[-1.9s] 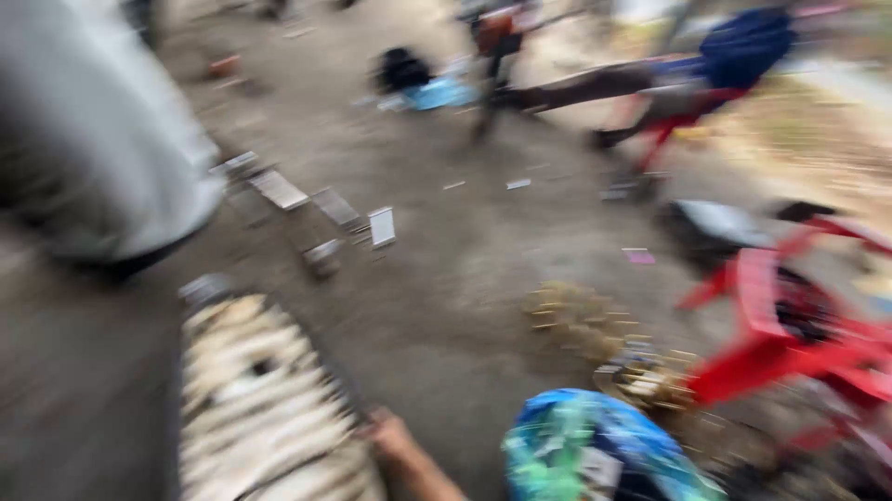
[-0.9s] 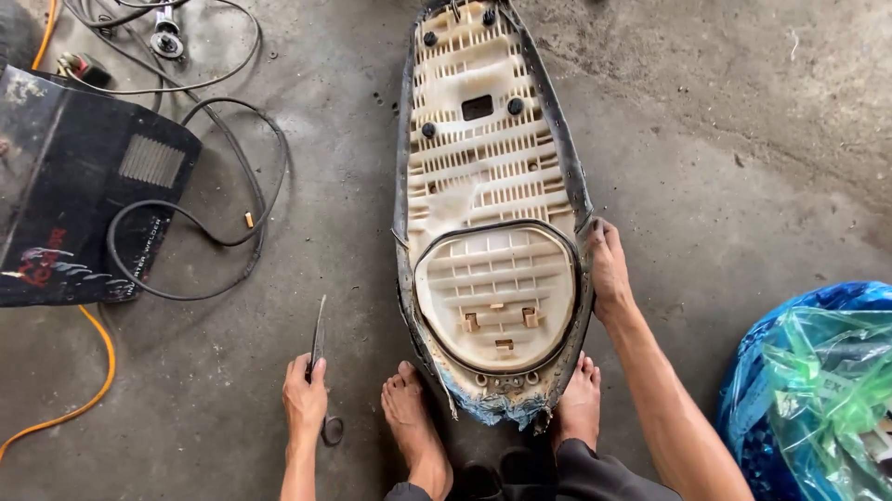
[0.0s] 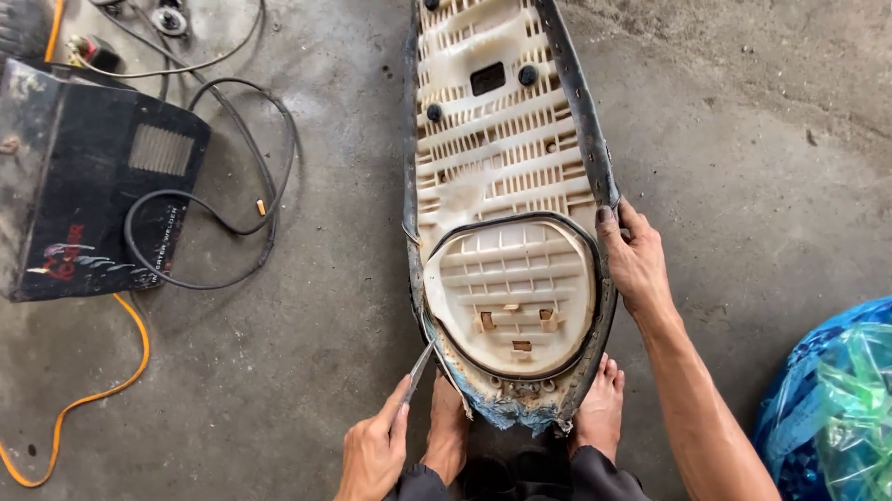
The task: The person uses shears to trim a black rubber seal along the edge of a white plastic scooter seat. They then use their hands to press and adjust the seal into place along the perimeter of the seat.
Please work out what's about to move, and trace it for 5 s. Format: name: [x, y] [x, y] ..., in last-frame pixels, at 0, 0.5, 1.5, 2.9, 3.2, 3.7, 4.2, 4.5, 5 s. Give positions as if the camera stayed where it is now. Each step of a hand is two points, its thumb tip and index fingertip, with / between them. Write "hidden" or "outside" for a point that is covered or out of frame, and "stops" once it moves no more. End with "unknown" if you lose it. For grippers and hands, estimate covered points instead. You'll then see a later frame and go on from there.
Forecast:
white plastic scooter seat with black edge: [506, 184] [508, 182] [513, 184] [480, 218] [484, 214] [479, 207] [470, 201] stops
metal shear blade with ring handle: [401, 406] [380, 366] [387, 363] [363, 400] [362, 381] [350, 361] [344, 341] [367, 351] [381, 351]
left hand: [401, 407]/[406, 371] [381, 369]/[383, 338] [390, 352]/[400, 329] [372, 373]/[387, 352] [367, 359]/[381, 338] [359, 341]/[373, 323] [354, 321]/[368, 308] [371, 337]/[379, 319] [381, 332]/[392, 315]
right hand: [604, 209]/[602, 194] [617, 209]/[603, 212] [625, 182]/[619, 169] [584, 178]/[592, 205] [557, 155]/[582, 197] [519, 115]/[526, 132] [518, 120]/[523, 121] [520, 117]/[525, 118] [515, 112]/[515, 123]

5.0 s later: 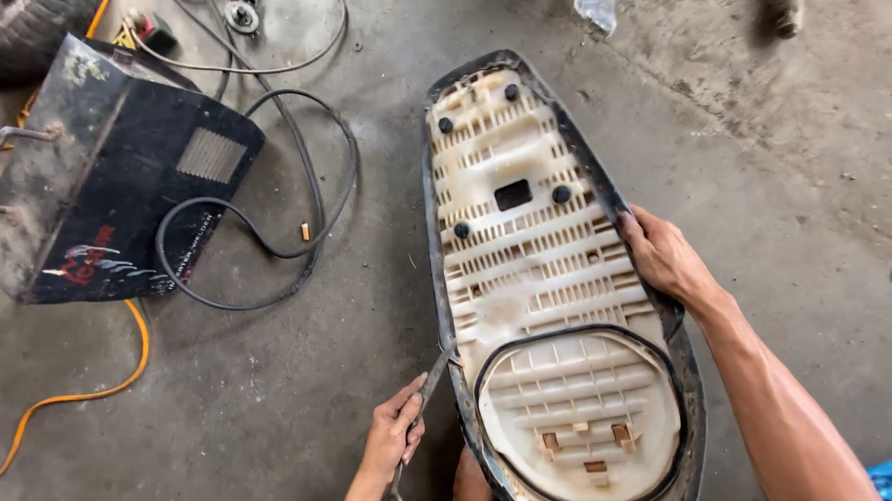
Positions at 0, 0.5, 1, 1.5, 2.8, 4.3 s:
white plastic scooter seat with black edge: [548, 287] [518, 329] [520, 323] [528, 327] stops
metal shear blade with ring handle: [414, 417] [406, 477] [408, 474] [397, 465] [396, 444] [369, 428]
left hand: [418, 397]/[427, 375] [409, 459]/[420, 432] [416, 453]/[422, 429] [400, 448]/[406, 423] [398, 423]/[403, 400] [369, 403]/[376, 378]
right hand: [623, 209]/[609, 211] [546, 235]/[544, 215] [547, 230]/[543, 213] [552, 233]/[547, 217] stops

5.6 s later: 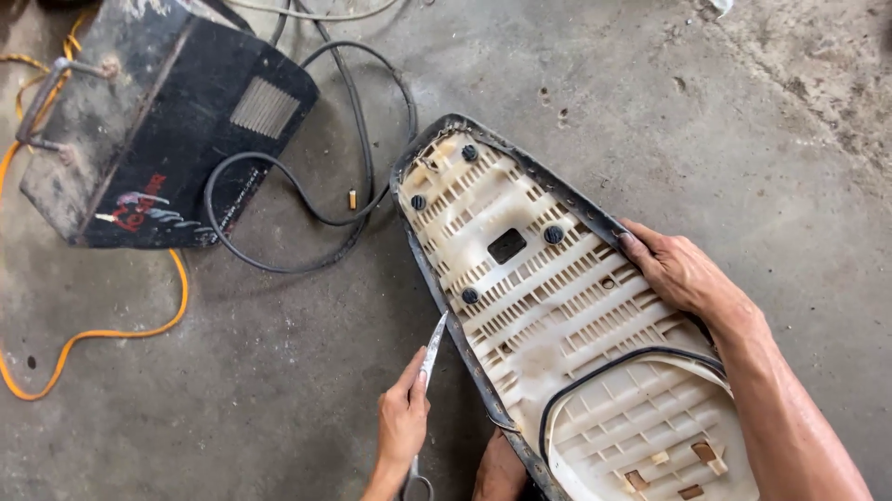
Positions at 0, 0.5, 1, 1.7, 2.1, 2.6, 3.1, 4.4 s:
metal shear blade with ring handle: [420, 392] [412, 400] [410, 383] [396, 371] [392, 370] [396, 366] [393, 365] [398, 354]
left hand: [420, 377]/[423, 350] [411, 378]/[419, 352] [415, 364]/[422, 341] [401, 348]/[409, 323] [401, 344]/[408, 320] [398, 344]/[404, 319] [400, 344]/[401, 320] [403, 331]/[410, 308]

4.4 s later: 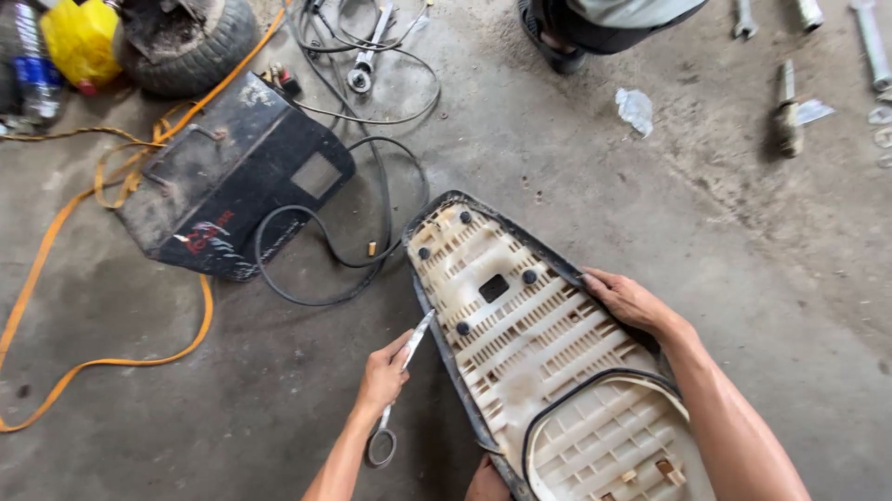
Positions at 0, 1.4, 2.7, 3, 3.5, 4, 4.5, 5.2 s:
white plastic scooter seat with black edge: [555, 359] [648, 386] [648, 395] [648, 396] [651, 396] [645, 396] [641, 395] [638, 393]
metal shear blade with ring handle: [397, 372] [441, 424] [454, 423] [447, 424] [437, 420] [426, 395] [437, 413] [436, 391]
left hand: [404, 349]/[411, 333] [443, 397]/[450, 380] [457, 394]/[460, 377] [498, 450]/[505, 429] [444, 397]/[448, 377] [434, 374]/[440, 357] [527, 484]/[537, 461] [531, 483]/[540, 459]
right hand: [583, 277]/[571, 273] [515, 384]/[523, 342] [517, 375]/[529, 339] [516, 374]/[532, 338] [520, 378]/[533, 342] stops

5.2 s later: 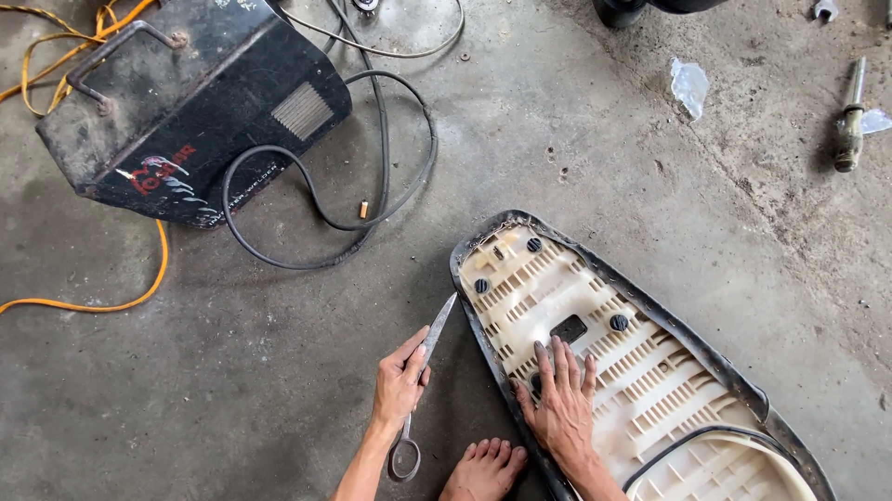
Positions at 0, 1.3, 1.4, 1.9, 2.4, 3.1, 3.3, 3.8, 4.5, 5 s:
white plastic scooter seat with black edge: [652, 415] [665, 418] [664, 418] [664, 420] [660, 440] [643, 425] [641, 423] [641, 428] [638, 435] [639, 435]
metal shear blade with ring handle: [420, 367] [415, 379] [416, 372] [418, 358] [420, 355] [353, 377] [352, 363] stops
left hand: [510, 471]/[521, 447] [418, 363]/[425, 342] [422, 358]/[428, 337] [427, 352]/[431, 327] [430, 333]/[431, 302] [355, 362]/[347, 342] [377, 342]/[365, 319] [425, 321]/[444, 326] [445, 343]/[448, 344] [429, 343]/[439, 341]
right hand: [515, 382]/[541, 341] [527, 390]/[549, 347] [523, 388]/[549, 343] [517, 376]/[547, 333] [519, 385]/[545, 345] [503, 400]/[525, 358] [504, 404]/[522, 366] [498, 411]/[503, 390] [500, 392]/[501, 381] [507, 381]/[506, 374]

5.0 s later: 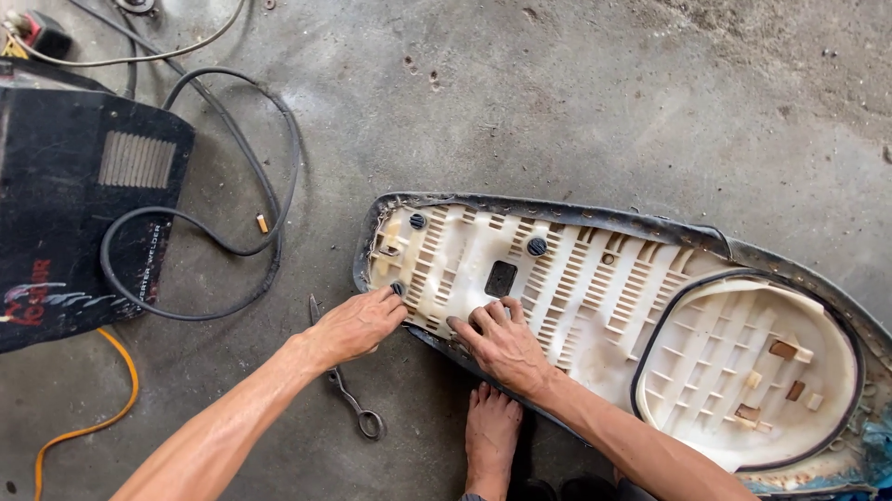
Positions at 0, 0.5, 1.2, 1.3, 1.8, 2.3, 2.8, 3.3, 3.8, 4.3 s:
white plastic scooter seat with black edge: [616, 320] [614, 314] [613, 314] [612, 310] [614, 296] [646, 201] [642, 186] [648, 177] [645, 173] [638, 179]
left hand: [381, 324]/[391, 317] [382, 334]/[394, 325] [386, 339]/[383, 343] [386, 340]/[386, 344] [387, 339]/[391, 329] [466, 324]/[462, 322] [466, 328]/[467, 327] [472, 332]/[472, 333] [470, 335]/[472, 333] [442, 339]/[440, 322]
right hand: [458, 332]/[457, 324] [458, 335]/[456, 326] [462, 336]/[459, 328] [462, 335]/[460, 329] [459, 342]/[464, 333] [508, 318]/[504, 304] [482, 324]/[479, 318] [482, 329]/[483, 325] [490, 336]/[481, 327] [501, 332]/[497, 316]

